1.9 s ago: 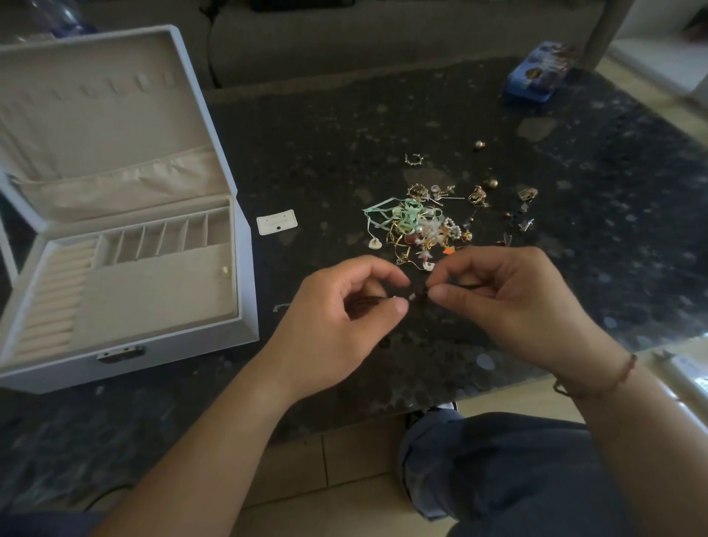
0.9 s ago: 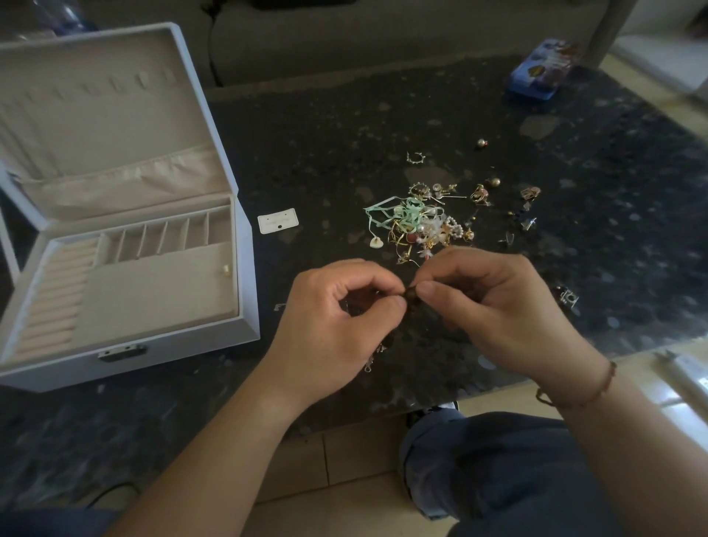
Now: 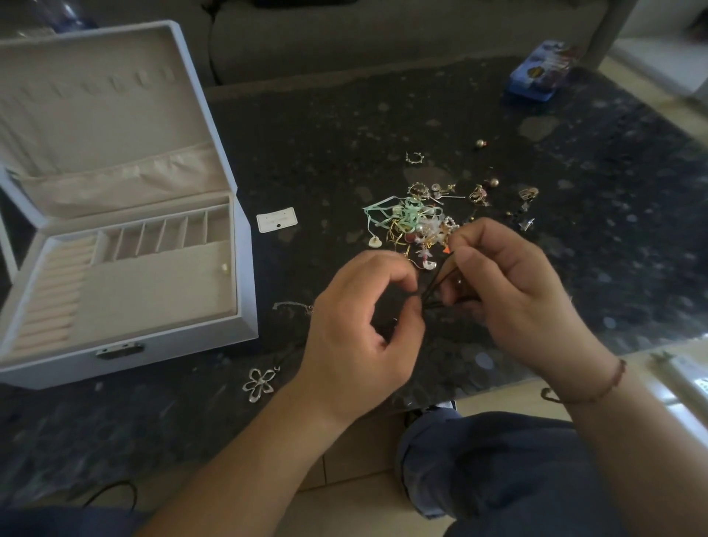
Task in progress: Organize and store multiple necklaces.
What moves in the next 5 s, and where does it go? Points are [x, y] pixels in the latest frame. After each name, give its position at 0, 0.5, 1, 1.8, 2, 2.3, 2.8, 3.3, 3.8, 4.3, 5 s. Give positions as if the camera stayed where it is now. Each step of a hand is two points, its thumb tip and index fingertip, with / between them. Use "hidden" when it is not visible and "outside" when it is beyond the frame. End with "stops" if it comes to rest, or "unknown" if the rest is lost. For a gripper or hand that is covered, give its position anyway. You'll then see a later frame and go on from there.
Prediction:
black cord necklace with square pendant: [434, 286] [450, 291] [451, 290] [445, 291] [443, 284] [369, 279] [364, 265] [376, 239] [424, 240] [460, 259] [387, 299]
left hand: [407, 296]/[409, 285] [421, 301]/[436, 298] [439, 297]/[441, 316] [429, 287]/[434, 297] [403, 269]/[413, 281] [334, 226]/[357, 234] [331, 213]/[348, 223] [333, 219]/[344, 233] [387, 275]/[387, 285] [368, 287]/[386, 285] [371, 301]/[385, 276]
right hand: [453, 246]/[448, 265] [474, 241]/[461, 258] [470, 257]/[458, 273] [463, 265]/[449, 286] [470, 257]/[463, 280] [464, 276]/[463, 300] [434, 301]/[428, 276] [406, 259]/[403, 286] [463, 207]/[463, 219] [581, 185]/[594, 226] [401, 260]/[385, 256]

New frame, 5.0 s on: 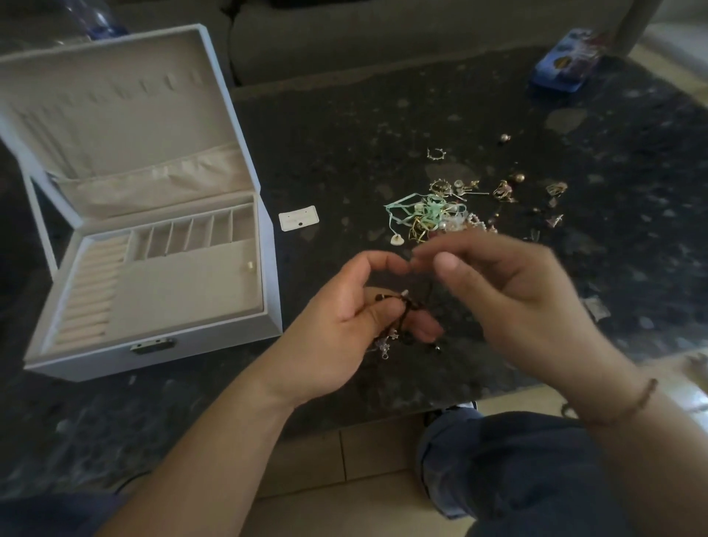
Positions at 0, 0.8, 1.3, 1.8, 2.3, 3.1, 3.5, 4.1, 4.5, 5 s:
black cord necklace with square pendant: [415, 297] [422, 293] [424, 295] [424, 295] [414, 282] [475, 153] outside hidden hidden outside
left hand: [397, 299]/[411, 274] [403, 299]/[415, 289] [396, 298]/[425, 309] [396, 295]/[406, 292] [398, 274]/[418, 279] [450, 221]/[427, 197] [484, 134]/[511, 176] unknown
right hand: [431, 258]/[413, 254] [433, 281]/[424, 290] [426, 268]/[426, 295] [444, 248]/[439, 277] [418, 279]/[419, 298] [503, 94]/[503, 116] unknown

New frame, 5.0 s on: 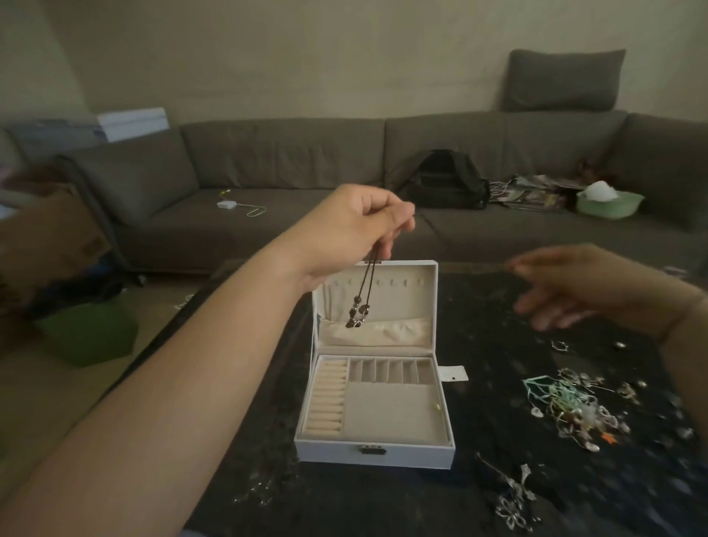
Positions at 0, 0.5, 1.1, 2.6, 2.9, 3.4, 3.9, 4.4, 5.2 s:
black cord necklace with square pendant: [365, 290] [356, 297] [348, 299] [369, 278] [367, 265] [365, 267] [353, 289] [344, 301] [356, 296]
left hand: [404, 209]/[409, 234] [356, 230]/[359, 247] [350, 242]/[352, 259] [346, 252]/[363, 264] [363, 266]/[378, 264] [355, 327]/[358, 306] [354, 334]/[357, 323] [354, 303]/[345, 291] [367, 291]/[362, 299]
right hand: [519, 270]/[509, 272] [369, 221]/[334, 253] [345, 282]/[336, 291] [346, 236]/[354, 259] [361, 223]/[358, 249] [364, 220]/[357, 235] [352, 241]/[345, 254] [341, 286]/[342, 292] [357, 275]/[358, 290]

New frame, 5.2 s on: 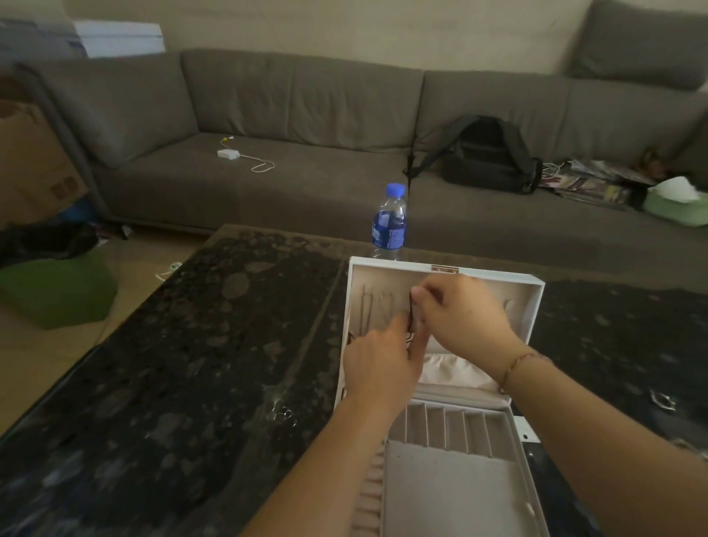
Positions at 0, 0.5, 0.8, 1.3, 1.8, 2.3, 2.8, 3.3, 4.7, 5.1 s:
black cord necklace with square pendant: [412, 316] [404, 304] [402, 303] [403, 314] [407, 324] stops
left hand: [436, 317]/[415, 316] [401, 310]/[396, 338] [398, 304]/[398, 339] [402, 331]/[402, 355] [415, 370]/[411, 332] [390, 377]/[394, 357] [379, 341]/[385, 328] [395, 357]/[387, 356] outside outside
right hand: [418, 285]/[419, 309] [415, 277]/[421, 299] [405, 278]/[411, 287] [410, 307]/[413, 307] [416, 355]/[395, 333] [395, 359]/[405, 368] [424, 364]/[419, 341] [411, 370]/[408, 371] outside outside

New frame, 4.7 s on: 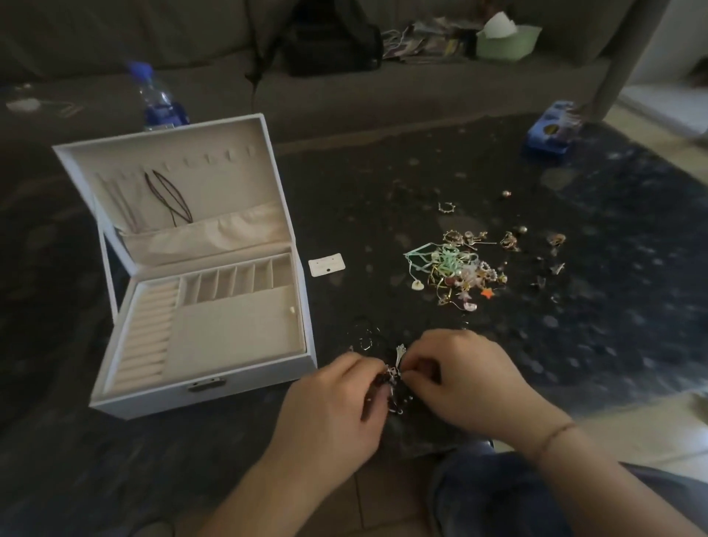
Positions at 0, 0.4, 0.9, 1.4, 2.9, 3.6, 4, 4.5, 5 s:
black cord necklace with flower pendant: [393, 393] [389, 390] [355, 327] [310, 282] [304, 268] [301, 339] [308, 359] [403, 364] [407, 364]
silver chain necklace with cross pendant: [396, 365] [395, 366] [453, 329] [490, 339] [408, 351] [389, 346] [386, 348] [418, 350] [439, 350]
left hand: [384, 387]/[391, 371] [381, 383]/[383, 381] [351, 311]/[355, 314] [270, 262]/[303, 273] [257, 237]/[266, 229] [243, 300]/[273, 296] [287, 389]/[288, 395] [424, 362]/[390, 362] [407, 365]/[404, 366]
right hand: [397, 371]/[398, 368] [394, 389]/[398, 387] [478, 290]/[468, 295] [469, 306]/[472, 304] [417, 339]/[408, 318] [393, 348]/[388, 342] [396, 343]/[392, 346] [418, 323]/[412, 333] [442, 302]/[436, 308]

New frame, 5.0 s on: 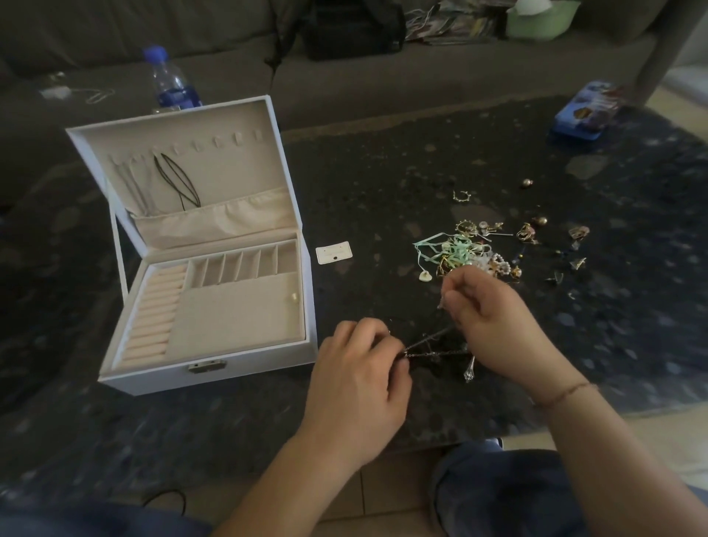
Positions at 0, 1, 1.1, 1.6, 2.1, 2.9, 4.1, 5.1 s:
black cord necklace with flower pendant: [407, 357] [350, 355] [348, 355] [253, 317] [252, 362] [393, 364] [411, 325] [422, 328]
silver chain necklace with cross pendant: [440, 343] [435, 325] [437, 329] [417, 334] [422, 340] [535, 352] stops
left hand: [406, 357]/[404, 358] [350, 355]/[354, 354] [351, 355]/[351, 359] [138, 306]/[145, 316] [195, 339]/[199, 357] [380, 350]/[381, 350] [406, 319]/[409, 316] [418, 330]/[429, 324]
right hand: [447, 295]/[440, 300] [482, 284]/[478, 263] [476, 289]/[473, 268] [442, 315]/[439, 318] [470, 309]/[475, 319] [402, 350]/[402, 349] [407, 325]/[406, 323] [430, 301]/[422, 311]

